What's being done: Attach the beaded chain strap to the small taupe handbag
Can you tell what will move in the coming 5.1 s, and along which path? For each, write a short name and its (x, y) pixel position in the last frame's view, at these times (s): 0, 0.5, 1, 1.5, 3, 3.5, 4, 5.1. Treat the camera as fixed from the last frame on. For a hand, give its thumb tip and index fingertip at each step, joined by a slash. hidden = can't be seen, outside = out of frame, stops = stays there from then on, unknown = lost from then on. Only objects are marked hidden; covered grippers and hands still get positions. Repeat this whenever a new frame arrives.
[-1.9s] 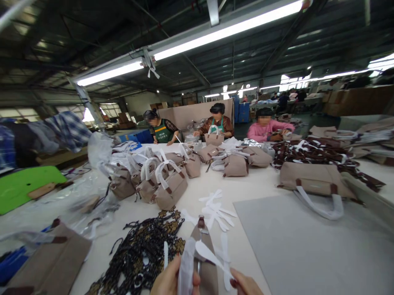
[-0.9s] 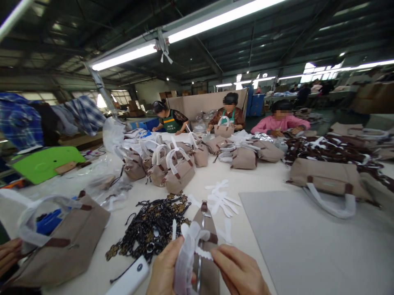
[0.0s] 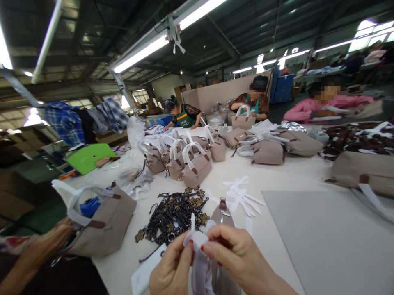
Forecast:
small taupe handbag: (219, 258) (214, 284) outside outside (195, 279) stops
white serrated handle tie: (196, 240) (199, 253) (196, 243) (200, 231) (236, 256) stops
dark beaded strap with leopard charm and ring: hidden hidden hidden hidden (176, 245) (152, 291) outside outside
left hand: (193, 241)/(188, 234) (191, 258)/(188, 244) (190, 236)/(193, 243) (200, 241)/(195, 250) (184, 262)/(183, 259) (163, 264)/(163, 277) unknown
right hand: (204, 245)/(209, 255) (198, 247)/(204, 257) (199, 235)/(203, 248) (195, 241)/(210, 263) unknown

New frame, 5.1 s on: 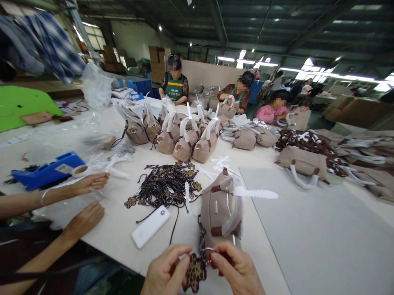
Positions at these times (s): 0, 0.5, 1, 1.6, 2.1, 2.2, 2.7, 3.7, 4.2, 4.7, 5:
small taupe handbag: (220, 213) (220, 213) (220, 213) (220, 213) (220, 213) (220, 213) (220, 213) (243, 232) (262, 233) (256, 226) (250, 222)
white serrated handle tie: (255, 193) (255, 193) (255, 193) (255, 193) (255, 193) (255, 193) (255, 193) (261, 186) (263, 195) (264, 182) (252, 185)
dark beaded strap with leopard charm and ring: (198, 264) (205, 270) (204, 271) (205, 274) (201, 266) (203, 266) (213, 267) (260, 260) (282, 256) stops
left hand: (195, 256)/(198, 249) (200, 255)/(203, 267) (202, 252)/(200, 267) (204, 250)/(200, 267) (202, 246)/(199, 264) (202, 246)/(199, 265) (213, 257)/(210, 266) (262, 207)/(260, 222) (285, 221)/(273, 225) (282, 243)/(280, 238) (275, 234)/(269, 236)
right hand: (212, 252)/(210, 261) (209, 253)/(210, 261) (219, 255)/(212, 251) (211, 260)/(207, 257) (210, 266)/(202, 267) (210, 268)/(201, 265) (220, 278)/(210, 266) unknown

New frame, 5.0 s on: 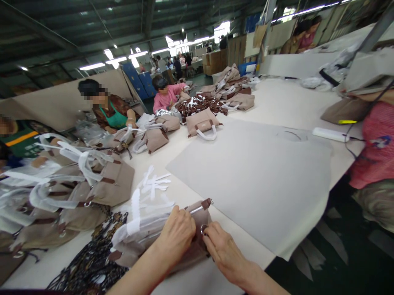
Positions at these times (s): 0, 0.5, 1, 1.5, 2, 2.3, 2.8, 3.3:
small taupe handbag: (165, 239) (164, 242) (162, 246) (166, 250) (155, 264) (151, 266) (148, 265) (148, 269)
white serrated handle tie: (135, 211) (139, 209) (138, 209) (123, 219) (111, 240) (112, 226) (125, 214) (131, 220)
dark beaded strap with leopard charm and ring: (203, 233) (201, 250) (197, 258) (187, 218) (178, 225) (175, 268) (176, 240) (178, 236)
left hand: (186, 226)/(188, 229) (196, 239)/(191, 244) (191, 235)/(191, 239) (178, 217)/(177, 224) unknown
right hand: (207, 236)/(203, 242) (201, 246)/(196, 252) (203, 241)/(198, 250) (192, 226)/(184, 224) (182, 231)/(175, 231) (177, 227)/(172, 230) (182, 221)/(177, 226) (180, 221)/(177, 224)

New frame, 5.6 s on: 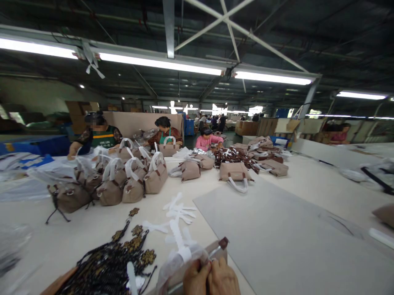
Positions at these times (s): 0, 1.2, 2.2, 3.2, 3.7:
small taupe handbag: (192, 275) outside outside outside outside
right hand: (217, 267)/(211, 271) (216, 274)/(212, 280) (217, 274)/(210, 278) (213, 278)/(208, 282) outside

